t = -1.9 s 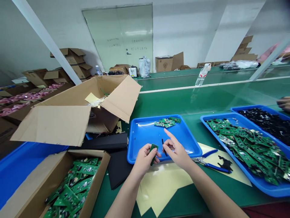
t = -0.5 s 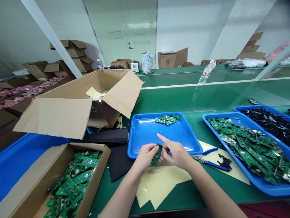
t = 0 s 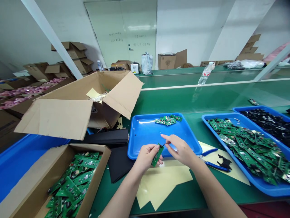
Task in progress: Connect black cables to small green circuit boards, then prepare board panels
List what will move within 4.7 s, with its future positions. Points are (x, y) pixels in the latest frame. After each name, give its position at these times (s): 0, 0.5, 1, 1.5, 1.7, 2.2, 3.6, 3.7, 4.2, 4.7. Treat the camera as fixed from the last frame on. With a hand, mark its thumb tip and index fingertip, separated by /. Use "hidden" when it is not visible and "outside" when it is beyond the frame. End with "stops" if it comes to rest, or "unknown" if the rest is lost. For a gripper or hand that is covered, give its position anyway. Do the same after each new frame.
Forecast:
small green circuit board: (157, 156) (155, 149) (160, 148) (161, 152) (163, 147) (161, 146) (157, 146) (159, 146) (162, 152) (162, 147)
short black foam strip: (164, 145) (160, 136) (162, 138) (161, 140) (163, 141) (164, 140) (161, 146) (162, 147) (163, 150) (162, 146)
left hand: (162, 146)/(163, 153) (157, 141)/(161, 147) (162, 147)/(164, 141) (165, 151)/(164, 143) (166, 153)/(164, 145) (163, 152)/(162, 143) (159, 149)/(158, 141) (162, 152)/(160, 142) (164, 154)/(164, 146) (164, 155)/(165, 143)
right hand: (167, 145)/(160, 136) (175, 139)/(173, 139) (164, 147)/(162, 143) (164, 146)/(161, 143) (167, 144)/(164, 142) (165, 144)/(165, 144) (164, 149)/(166, 156) (164, 149)/(168, 155) (164, 144)/(164, 148) (166, 143)/(165, 145)

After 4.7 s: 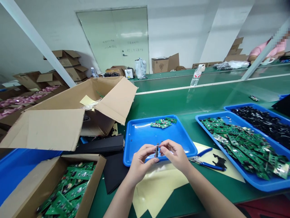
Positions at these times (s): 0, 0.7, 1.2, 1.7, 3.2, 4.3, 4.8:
small green circuit board: (156, 153) (156, 153) (151, 149) (155, 151) (155, 161) hidden hidden
short black foam strip: (157, 151) (160, 149) (149, 149) (156, 151) hidden hidden hidden
left hand: (159, 160)/(159, 148) (158, 158)/(160, 146) (152, 152)/(153, 143) (152, 153)/(156, 146) (159, 157)/(157, 154) (157, 164)/(157, 159) (140, 191)/(137, 174)
right hand: (161, 148)/(160, 149) (161, 151)/(162, 154) (161, 154)/(157, 153) (158, 153)/(160, 158) (157, 154)/(160, 159) (240, 136)/(242, 138) (169, 183)/(164, 177)

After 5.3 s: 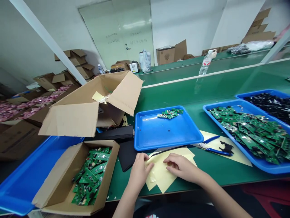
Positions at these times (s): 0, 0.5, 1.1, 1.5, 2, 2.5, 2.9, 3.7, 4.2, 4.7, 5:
long black foam strip: (164, 150) (173, 151) (169, 147) (200, 149) (247, 152) (250, 153) (235, 148) (174, 125) (175, 130) stops
yellow backing sheet: (169, 163) (173, 166) (169, 163) (168, 168) (167, 162) (169, 157) stops
left hand: (151, 164)/(149, 161) (156, 163)/(157, 167) (149, 162)/(149, 155) (146, 157)/(147, 155) (167, 180)/(169, 164) (173, 120)/(174, 115) (171, 115)/(171, 114) (161, 126)/(164, 128) (164, 130)/(165, 130) (167, 129)/(171, 132) (166, 130)/(167, 132)
right hand: (169, 168)/(164, 166) (156, 160)/(153, 161) (178, 140)/(177, 143) unknown

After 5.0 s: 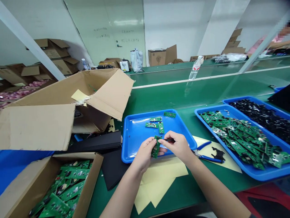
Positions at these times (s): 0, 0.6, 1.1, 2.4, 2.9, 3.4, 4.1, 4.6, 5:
long black foam strip: (169, 140) (167, 138) (162, 137) (163, 141) (162, 141) (162, 140) (164, 140) (167, 132) (161, 127)
small green circuit board: (156, 147) (154, 147) (153, 147) (156, 147) (156, 148) (156, 147) (157, 146) (155, 142) (158, 141)
left hand: (160, 139)/(161, 142) (158, 140)/(161, 138) (157, 139)/(159, 137) (159, 140)/(162, 136) (159, 140)/(163, 138) (158, 138)/(161, 146) (159, 139)/(162, 146) (155, 137)/(162, 140) (161, 146)/(163, 132)
right hand: (160, 140)/(166, 143) (164, 138)/(160, 138) (163, 139)/(158, 133) (161, 142)/(161, 145) (162, 141)/(162, 145) (162, 140)/(162, 142) (164, 139)/(159, 137) (176, 137)/(174, 127) (166, 142)/(163, 139)

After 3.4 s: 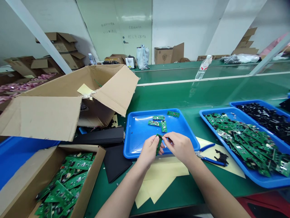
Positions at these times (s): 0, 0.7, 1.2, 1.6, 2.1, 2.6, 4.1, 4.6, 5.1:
long black foam strip: (165, 138) (167, 138) (171, 131) (165, 125) (170, 127) (165, 154) (179, 159) (170, 144) (170, 127)
small green circuit board: (159, 145) (160, 143) (158, 139) (161, 139) (160, 138) (157, 137) (166, 150) (163, 154) (165, 138)
left hand: (161, 136)/(164, 144) (162, 137)/(164, 144) (158, 135)/(165, 138) (164, 144)/(166, 130) (164, 143)/(165, 131) (156, 141)/(159, 129) (165, 149)/(168, 137) (167, 150)/(169, 150) (163, 145)/(167, 136)
right hand: (164, 138)/(164, 140) (166, 137)/(161, 135) (180, 135)/(178, 125) (169, 140)/(166, 136) (169, 141)/(167, 142) (181, 138)/(169, 143) (170, 137)/(169, 140) (173, 138)/(170, 134) (170, 138)/(170, 139)

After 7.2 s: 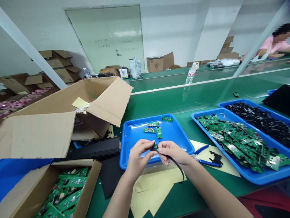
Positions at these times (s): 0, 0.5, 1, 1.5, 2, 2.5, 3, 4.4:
long black foam strip: (176, 163) (157, 154) (169, 146) (181, 160) (175, 158) (170, 156) (164, 154) (165, 157)
small green circuit board: (155, 147) (155, 158) (152, 152) (165, 153) hidden hidden hidden hidden
small green circuit board: (159, 133) (159, 133) (159, 133) (159, 133) (159, 133) (156, 131) (149, 144) (149, 149)
left hand: (156, 153)/(156, 143) (155, 152)/(160, 147) (152, 147)/(152, 142) (159, 149)/(156, 141) (159, 152)/(155, 138) (152, 147)/(150, 138) (151, 142)/(147, 136) (154, 145)/(154, 143)
right hand: (157, 149)/(161, 153) (158, 152)/(159, 155) (162, 149)/(168, 146) (172, 153)/(176, 150) unknown

